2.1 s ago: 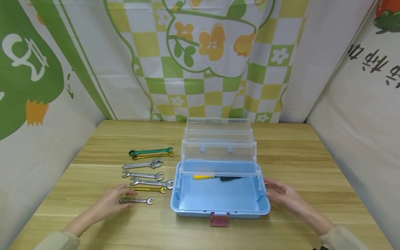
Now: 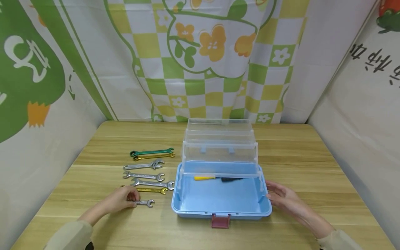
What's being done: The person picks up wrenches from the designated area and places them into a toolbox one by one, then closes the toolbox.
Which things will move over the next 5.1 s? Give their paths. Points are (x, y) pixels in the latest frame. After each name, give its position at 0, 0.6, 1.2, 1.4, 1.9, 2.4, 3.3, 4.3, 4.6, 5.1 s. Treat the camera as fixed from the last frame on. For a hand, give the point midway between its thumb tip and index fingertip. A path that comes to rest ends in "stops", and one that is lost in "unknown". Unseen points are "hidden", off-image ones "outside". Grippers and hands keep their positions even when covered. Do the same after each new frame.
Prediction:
small silver wrench: (138, 203) (143, 197) (155, 181) (161, 176) (174, 166) (189, 157) (214, 154) (220, 159) stops
left hand: (135, 201) (139, 197) (150, 181) (156, 176) (170, 166) (183, 157) (209, 153) (216, 157) stops

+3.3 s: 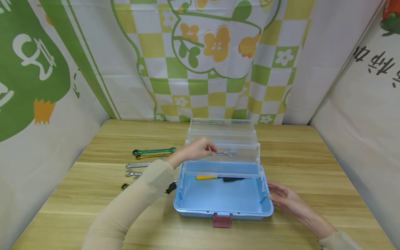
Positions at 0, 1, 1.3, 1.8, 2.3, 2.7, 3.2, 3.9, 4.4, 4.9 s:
small silver wrench: (217, 153) (222, 158) stops
left hand: (211, 153) (218, 157) (218, 158) (218, 158) (218, 159) (218, 156) (213, 156) (196, 158) (175, 157) (164, 164)

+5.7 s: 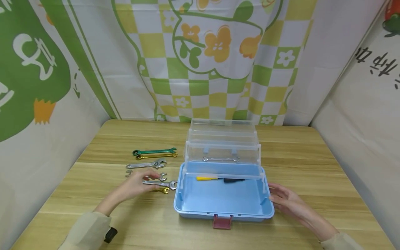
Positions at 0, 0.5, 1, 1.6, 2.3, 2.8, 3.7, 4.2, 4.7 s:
gold ratchet wrench: (154, 190) (154, 190) (154, 190) (147, 189) (147, 188) (146, 189) (149, 186) (152, 177) (161, 169)
left hand: (156, 181) (153, 186) (151, 188) (153, 189) (153, 188) (152, 189) (152, 187) (153, 180) (163, 170)

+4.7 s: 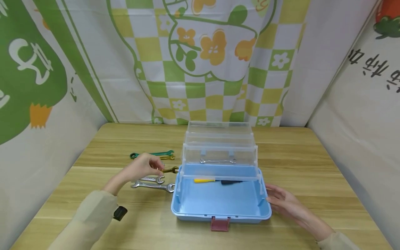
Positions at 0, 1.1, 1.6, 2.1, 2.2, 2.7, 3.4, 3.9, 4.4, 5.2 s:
gold ratchet wrench: (156, 171) (196, 155) (210, 155) (217, 159) (217, 160) (216, 163) stops
left hand: (160, 172) (197, 157) (210, 157) (218, 160) (218, 161) (217, 164) stops

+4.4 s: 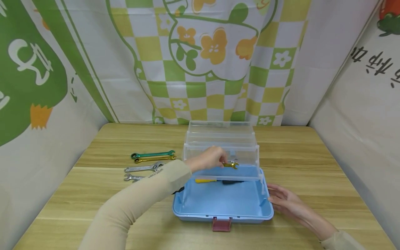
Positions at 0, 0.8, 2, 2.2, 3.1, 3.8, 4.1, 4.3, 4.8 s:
left hand: (219, 165) (219, 165) (218, 163) (214, 161) (186, 163) (169, 168) (164, 173) (162, 176) (155, 182)

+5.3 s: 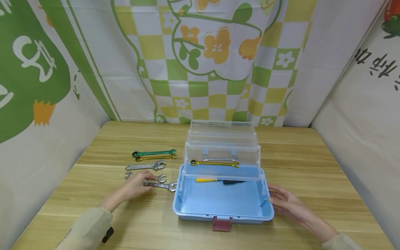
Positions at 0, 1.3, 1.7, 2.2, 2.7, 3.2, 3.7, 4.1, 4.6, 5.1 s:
large silver open-end wrench: (155, 185) (155, 184) (155, 184) (155, 185) (155, 186) (155, 187) (155, 185) (155, 182) (154, 178) (157, 168)
left hand: (152, 183) (152, 183) (152, 184) (151, 184) (151, 186) (149, 187) (149, 186) (149, 183) (149, 179) (151, 171)

